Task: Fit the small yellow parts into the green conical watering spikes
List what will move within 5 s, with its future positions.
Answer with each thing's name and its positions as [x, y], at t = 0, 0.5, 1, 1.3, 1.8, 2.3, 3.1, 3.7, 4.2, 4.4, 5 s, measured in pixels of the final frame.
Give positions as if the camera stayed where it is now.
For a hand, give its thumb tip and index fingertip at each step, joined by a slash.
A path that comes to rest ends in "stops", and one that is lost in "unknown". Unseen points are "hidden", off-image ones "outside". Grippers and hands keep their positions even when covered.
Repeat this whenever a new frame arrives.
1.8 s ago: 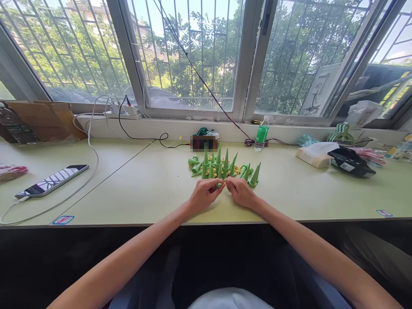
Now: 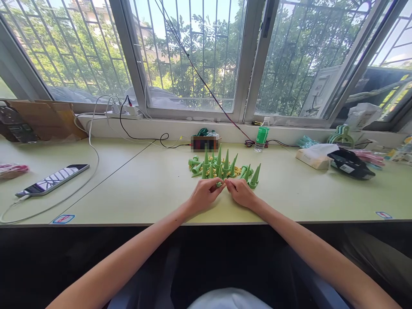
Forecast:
green conical watering spike: [219, 185] [218, 183] [217, 185] [218, 185] [218, 191] [217, 193] [218, 192] [218, 191] [219, 186] [220, 185] [223, 186]
left hand: [225, 186]/[223, 188] [225, 186]/[224, 184] [224, 185]/[224, 183] [226, 187]/[225, 184] [225, 190]/[224, 193] [224, 190]/[221, 196] [225, 191]/[221, 197] [224, 191]/[222, 195] [226, 190]/[225, 187] [225, 189]/[224, 188] [222, 192]/[220, 196]
right hand: [225, 181]/[231, 191] [226, 178]/[232, 188] [227, 178]/[233, 188] [227, 178]/[234, 188] [227, 181]/[235, 190] [228, 181]/[235, 191] [226, 181]/[233, 192] [226, 180]/[234, 192] [227, 178]/[235, 191] [228, 177]/[237, 189] [223, 185]/[226, 185]

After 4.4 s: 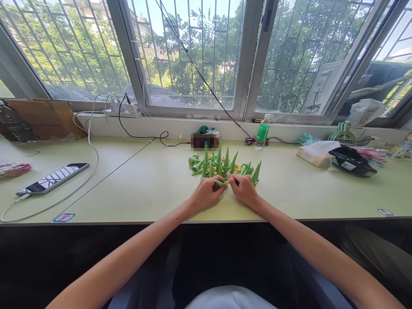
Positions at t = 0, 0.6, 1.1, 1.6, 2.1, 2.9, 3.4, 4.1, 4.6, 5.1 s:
green conical watering spike: [220, 183] [223, 184] [228, 179] [228, 181] [226, 180] [226, 177] [226, 178] [226, 178] [226, 178] hidden
left hand: [225, 187]/[224, 186] [222, 190]/[221, 194] [228, 190]/[219, 195] [228, 191]/[219, 198] [229, 191]/[220, 197] [207, 161]/[203, 173] [202, 168]/[199, 169] [196, 163]/[193, 165] [194, 168]/[195, 167] [193, 171]/[192, 172]
right hand: [228, 175]/[237, 187] [223, 183]/[226, 183] [232, 174]/[236, 180] [231, 175]/[233, 180] [229, 173]/[230, 177] [228, 175]/[231, 172] [230, 175]/[232, 174] [232, 174]/[232, 178] [229, 176]/[229, 179] [226, 181]/[226, 185]

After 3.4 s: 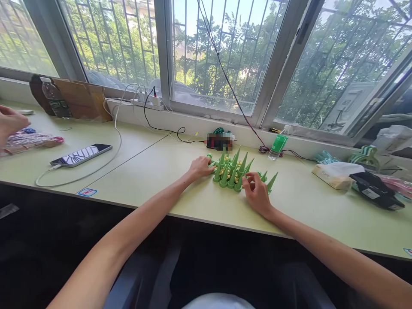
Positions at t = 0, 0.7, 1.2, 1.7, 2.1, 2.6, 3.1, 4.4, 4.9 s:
green conical watering spike: hidden [208, 172] [208, 172] [208, 172] [208, 172] [222, 175] [228, 186] [224, 181] [225, 183]
left hand: [213, 168]/[211, 168] [208, 162]/[205, 163] [206, 167]/[206, 166] [205, 169]/[203, 170] [206, 164]/[201, 168] [224, 177]/[223, 174] [227, 190]/[224, 191] [231, 181]/[216, 184] [229, 182]/[221, 186]
right hand: [243, 179]/[245, 179] [245, 179]/[244, 183] [241, 180]/[241, 184] [237, 185]/[236, 189] [236, 186]/[236, 190] [232, 188]/[230, 183] [233, 187]/[233, 192] [236, 183]/[234, 184] [236, 184]/[233, 186]

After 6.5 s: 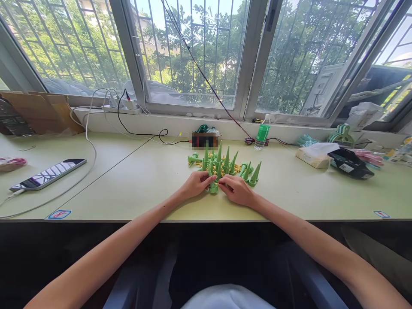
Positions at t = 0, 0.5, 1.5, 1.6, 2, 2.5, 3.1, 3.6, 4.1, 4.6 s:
left hand: [217, 177]/[207, 186] [217, 178]/[209, 187] [216, 178]/[210, 186] [216, 178]/[208, 184] [217, 180]/[206, 183] [217, 179]/[211, 182] [215, 178]/[218, 181] [214, 177]/[218, 181] [218, 186]/[219, 175] [217, 185]/[220, 170]

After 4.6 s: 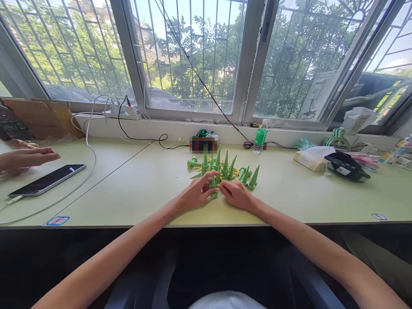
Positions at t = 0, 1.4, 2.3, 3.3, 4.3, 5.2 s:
left hand: [216, 189]/[219, 174] [216, 193]/[212, 196] stops

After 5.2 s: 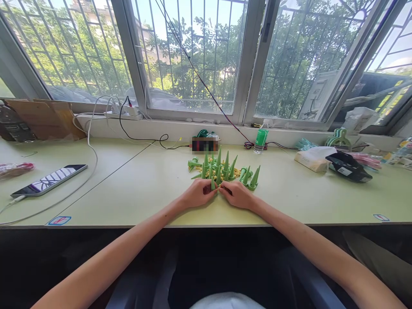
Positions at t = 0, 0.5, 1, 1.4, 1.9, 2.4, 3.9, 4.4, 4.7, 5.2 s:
right hand: [220, 190]/[223, 194] [220, 190]/[223, 196] [221, 190]/[219, 192] [220, 190]/[222, 196] [220, 190]/[223, 196] [220, 189]/[224, 195] [224, 189]/[217, 190] [221, 187]/[216, 184] [220, 188]/[221, 191] [221, 188]/[227, 197]

